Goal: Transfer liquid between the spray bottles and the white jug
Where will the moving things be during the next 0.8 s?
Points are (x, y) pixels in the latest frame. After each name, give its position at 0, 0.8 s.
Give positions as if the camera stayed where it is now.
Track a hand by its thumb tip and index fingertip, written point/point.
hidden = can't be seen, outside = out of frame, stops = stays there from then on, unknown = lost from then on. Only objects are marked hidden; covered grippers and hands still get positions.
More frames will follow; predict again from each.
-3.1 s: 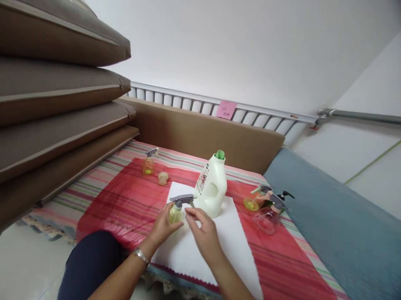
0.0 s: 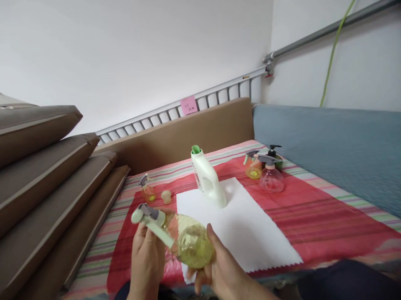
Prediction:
right hand: (206, 225)/(183, 239) (206, 223)/(189, 246)

